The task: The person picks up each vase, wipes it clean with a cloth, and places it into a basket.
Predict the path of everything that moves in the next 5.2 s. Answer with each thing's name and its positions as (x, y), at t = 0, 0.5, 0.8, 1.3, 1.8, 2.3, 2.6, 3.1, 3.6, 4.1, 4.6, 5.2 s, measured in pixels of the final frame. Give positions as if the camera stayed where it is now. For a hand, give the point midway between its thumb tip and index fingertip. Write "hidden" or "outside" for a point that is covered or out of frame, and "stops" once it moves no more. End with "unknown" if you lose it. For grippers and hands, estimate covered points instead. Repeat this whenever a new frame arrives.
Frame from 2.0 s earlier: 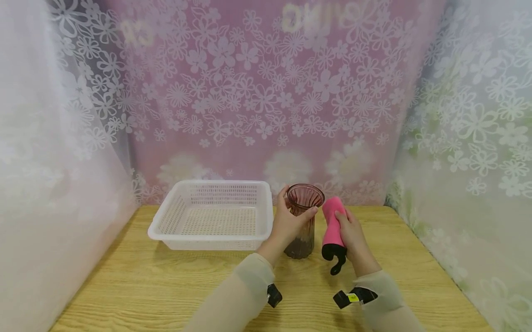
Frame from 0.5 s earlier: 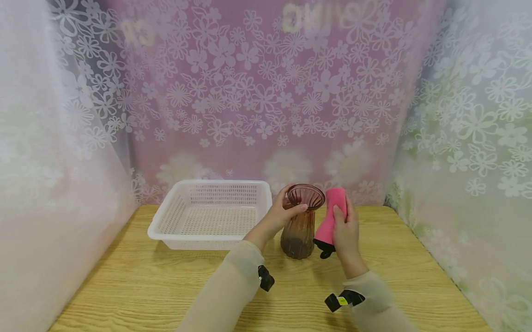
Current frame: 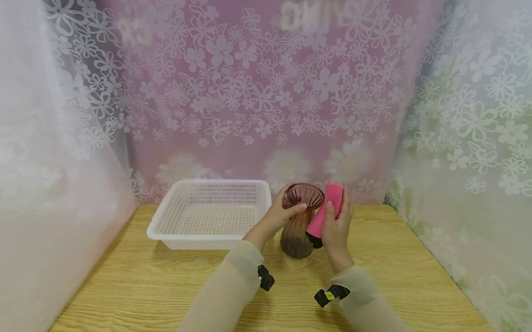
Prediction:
pink cloth with black trim: (325, 215) (319, 213) (317, 213) (316, 216) (313, 219) (312, 225) (312, 228) (313, 233) (313, 236) (315, 242) (318, 242) (327, 234)
right hand: (344, 194) (340, 193) (338, 195) (336, 198) (329, 200) (327, 204) (327, 206) (325, 210) (323, 212) (323, 220) (324, 221) (338, 211)

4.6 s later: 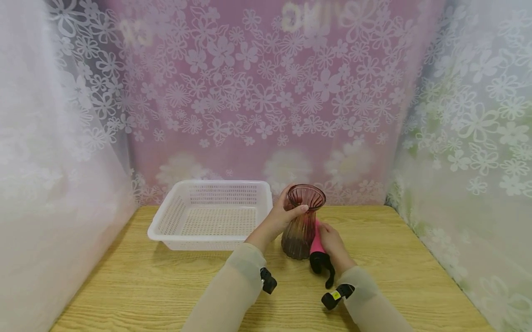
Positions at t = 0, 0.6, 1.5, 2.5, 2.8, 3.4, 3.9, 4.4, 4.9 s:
pink cloth with black trim: (318, 243) (328, 235) (332, 220) (319, 216) (318, 218) (315, 222) (313, 228) (313, 232) (314, 235)
right hand: (325, 222) (339, 212) (350, 194) (339, 200) (338, 201) (331, 202) (326, 206) (326, 208) (325, 212)

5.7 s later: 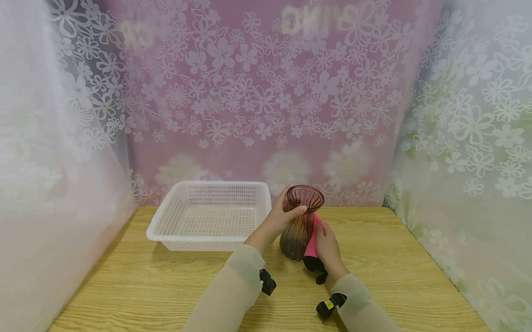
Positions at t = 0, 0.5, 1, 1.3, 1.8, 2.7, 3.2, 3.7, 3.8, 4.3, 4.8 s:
pink cloth with black trim: (314, 242) (315, 245) (315, 246) (317, 244) (323, 236) (325, 221) (323, 216) (317, 215) (316, 216) (317, 219) (315, 220)
right hand: (323, 219) (322, 223) (322, 223) (325, 223) (340, 214) (347, 200) (346, 201) (336, 200) stops

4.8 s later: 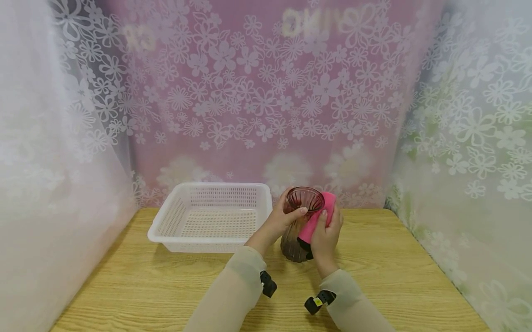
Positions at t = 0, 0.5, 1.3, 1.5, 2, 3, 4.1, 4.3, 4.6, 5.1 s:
pink cloth with black trim: (316, 221) (313, 227) (313, 234) (313, 235) (314, 239) (315, 246) (321, 238) (323, 235) (327, 231) (330, 227)
right hand: (334, 203) (328, 204) (324, 210) (324, 212) (322, 218) (323, 227) (337, 217) (342, 215) (348, 211) (352, 208)

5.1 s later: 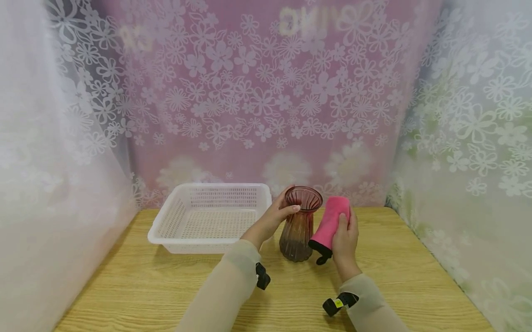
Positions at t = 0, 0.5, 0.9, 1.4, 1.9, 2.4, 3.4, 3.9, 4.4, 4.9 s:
pink cloth with black trim: (330, 227) (332, 224) (333, 224) (333, 223) (334, 223) (331, 224) (320, 220) (314, 217) (312, 218) (310, 220)
right hand: (352, 207) (355, 204) (357, 205) (356, 204) (357, 205) (352, 204) (340, 200) (333, 198) stops

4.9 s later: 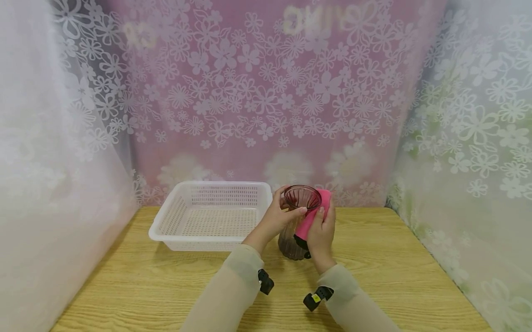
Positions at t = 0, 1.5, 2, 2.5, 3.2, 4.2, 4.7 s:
pink cloth with black trim: (312, 219) (310, 235) (310, 239) (312, 245) (315, 244) (325, 220) (318, 216)
right hand: (331, 199) (323, 212) (322, 217) (321, 225) (328, 223) (348, 200) (337, 196)

